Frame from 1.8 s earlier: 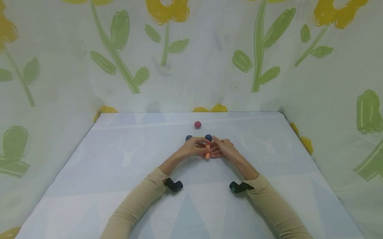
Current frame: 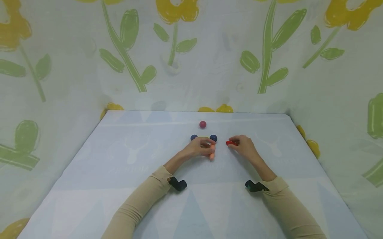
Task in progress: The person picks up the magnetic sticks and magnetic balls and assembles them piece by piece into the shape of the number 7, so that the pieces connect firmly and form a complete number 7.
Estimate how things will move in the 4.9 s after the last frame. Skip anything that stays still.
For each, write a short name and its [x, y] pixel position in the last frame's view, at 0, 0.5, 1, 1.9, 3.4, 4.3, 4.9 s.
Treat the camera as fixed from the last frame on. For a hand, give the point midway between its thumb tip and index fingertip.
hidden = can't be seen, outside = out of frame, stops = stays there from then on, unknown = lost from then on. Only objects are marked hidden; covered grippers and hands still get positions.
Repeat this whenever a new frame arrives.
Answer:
red magnetic stick: [230, 143] [231, 143] [231, 143] [229, 144] [221, 156] [217, 165] [214, 166]
right hand: [229, 143] [229, 143] [229, 143] [228, 145] [219, 154] [214, 163] [211, 165]

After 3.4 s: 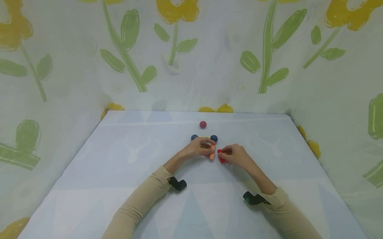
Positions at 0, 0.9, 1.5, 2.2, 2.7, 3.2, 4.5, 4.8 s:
red magnetic stick: [221, 156] [217, 165] [214, 166] [214, 166] [212, 166] stops
left hand: [214, 149] [214, 149] [213, 149] [214, 149] [214, 149] [214, 149] [211, 146] [204, 141]
right hand: [219, 154] [214, 163] [211, 165] [211, 164] [211, 165] [211, 163] [210, 158] [210, 159]

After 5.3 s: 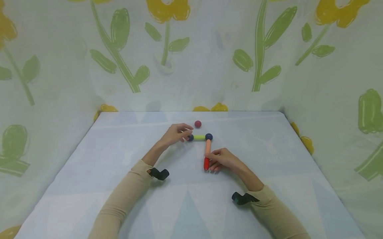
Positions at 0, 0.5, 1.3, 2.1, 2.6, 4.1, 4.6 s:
left hand: [191, 131] [189, 128] [191, 125] [195, 125] stops

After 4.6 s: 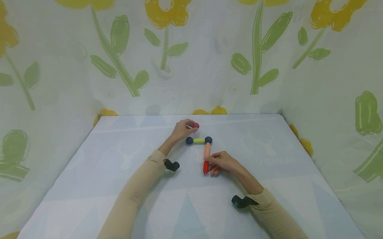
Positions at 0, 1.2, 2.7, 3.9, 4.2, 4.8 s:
red magnetic ball: [196, 126] [198, 137] [197, 162] [202, 177] [204, 177] [205, 178]
left hand: [195, 127] [199, 138] [197, 163] [201, 179] [203, 180] [205, 179]

